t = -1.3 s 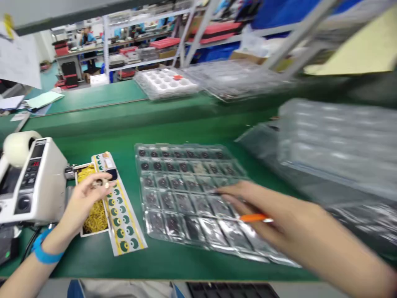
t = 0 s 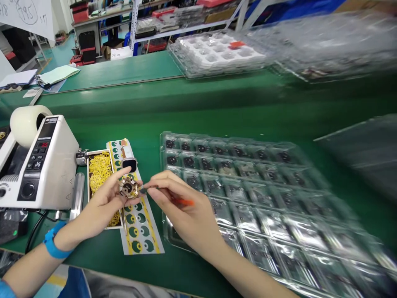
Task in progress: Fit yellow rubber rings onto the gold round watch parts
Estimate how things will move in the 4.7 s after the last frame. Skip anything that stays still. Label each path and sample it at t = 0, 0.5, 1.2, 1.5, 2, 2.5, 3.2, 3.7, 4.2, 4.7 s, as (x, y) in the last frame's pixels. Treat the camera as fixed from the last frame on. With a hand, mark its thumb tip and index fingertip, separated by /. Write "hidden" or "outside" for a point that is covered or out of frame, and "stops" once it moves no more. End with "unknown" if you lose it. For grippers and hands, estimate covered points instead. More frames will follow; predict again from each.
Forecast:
gold round watch case: (128, 187) (136, 192) (136, 193) (135, 196) (133, 195) (136, 200) (133, 200) (128, 204) (129, 206) (126, 206)
orange plastic pry stick: (183, 202) (184, 198) (174, 198) (168, 209) (163, 213) (166, 224) (169, 233) (167, 223) stops
small dark watch component: (143, 188) (138, 193) (136, 195) (134, 199) hidden hidden hidden hidden hidden hidden
left hand: (128, 195)/(133, 168) (131, 203)/(141, 175) (133, 205)/(143, 181) (140, 203)/(144, 188) (137, 194)/(136, 189) (128, 199)/(136, 202) (142, 200)/(129, 199) (138, 205)/(137, 196) (131, 206)/(136, 198) (131, 207)/(137, 198)
right hand: (151, 188)/(145, 194) (147, 190)/(146, 199) (144, 190)/(144, 201) (144, 192)/(142, 200) (140, 191)/(139, 190) (143, 198)/(141, 206) (148, 212)/(131, 209) (144, 200)/(137, 199) (145, 204)/(137, 201) (143, 201)/(138, 199)

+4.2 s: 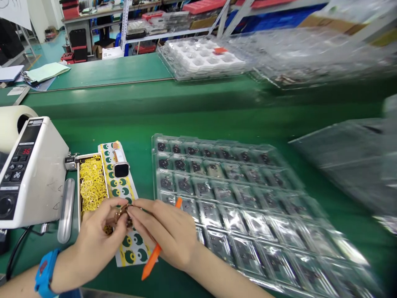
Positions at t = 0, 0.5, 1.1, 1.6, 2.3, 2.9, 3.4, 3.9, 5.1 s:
gold round watch case: (120, 216) (117, 216) (120, 216) (120, 214) (115, 210) (117, 215) (119, 207) (112, 206) (126, 205)
orange plastic pry stick: (162, 239) (160, 239) (159, 237) (159, 237) (174, 244) (157, 244) (162, 234) (159, 216) (162, 218)
left hand: (123, 216)/(128, 207) (122, 216)/(129, 206) (122, 213)/(127, 211) (123, 214)/(123, 212) (129, 209)/(120, 205) (126, 217)/(121, 211) (135, 210)/(124, 210) (110, 201)/(122, 194) (51, 245)/(59, 240)
right hand: (137, 215)/(129, 211) (136, 211)/(130, 209) (134, 209)/(134, 219) (131, 209)/(132, 218) (143, 220)/(131, 208) (133, 215)/(131, 226) (131, 210)/(140, 226) (131, 199)/(148, 218) (133, 207)/(140, 213)

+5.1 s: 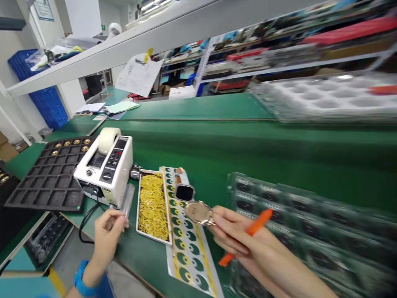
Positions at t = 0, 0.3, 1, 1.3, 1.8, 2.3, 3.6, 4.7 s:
gold round watch case: (198, 213) (196, 213) (203, 208) (209, 207) (205, 212) (204, 214) (199, 212) (196, 222)
orange plastic pry stick: (246, 238) (243, 236) (246, 231) (255, 229) (248, 228) (246, 228) (243, 224) (247, 229)
piece of clear tape: hidden (94, 195) (158, 204) (206, 210) (202, 214) (201, 220) hidden hidden
left hand: (124, 213)/(125, 217) (87, 191)/(94, 198) (148, 183)/(146, 198) (206, 210)/(194, 221) (199, 210)/(188, 223) (199, 212)/(190, 223) (195, 213)/(184, 219) (220, 242)/(217, 222)
right hand: (209, 211)/(214, 231) (206, 215)/(206, 228) (225, 211)/(216, 223) (229, 207)/(221, 223) (223, 210)/(217, 229) (221, 210)/(219, 230) (212, 209)/(210, 227) (213, 217)/(208, 233)

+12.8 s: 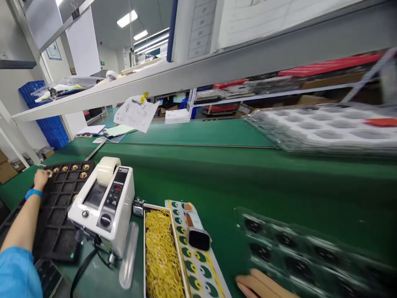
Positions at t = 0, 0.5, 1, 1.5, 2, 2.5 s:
gold round watch case: (48, 174) outside (185, 251) (197, 258) (189, 253) (205, 273)
left hand: (54, 167)/(51, 166) outside/(183, 272) (193, 249)/(182, 237) (194, 251)/(198, 245) (198, 263)/(195, 240) (221, 292)/(213, 257)

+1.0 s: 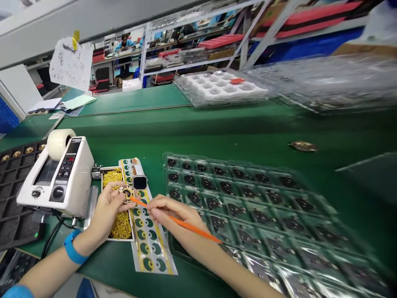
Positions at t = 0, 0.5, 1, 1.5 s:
gold round watch case: (127, 195) (133, 197) (129, 195) (138, 204)
orange plastic pry stick: (176, 220) (170, 239) (171, 243) (178, 237)
left hand: (130, 191)/(126, 186) (131, 193)/(134, 187) (134, 200)/(134, 184) (146, 212)/(143, 192)
right hand: (149, 206)/(147, 215) (156, 226)/(142, 225) (160, 232)/(147, 229) (157, 218)/(149, 216)

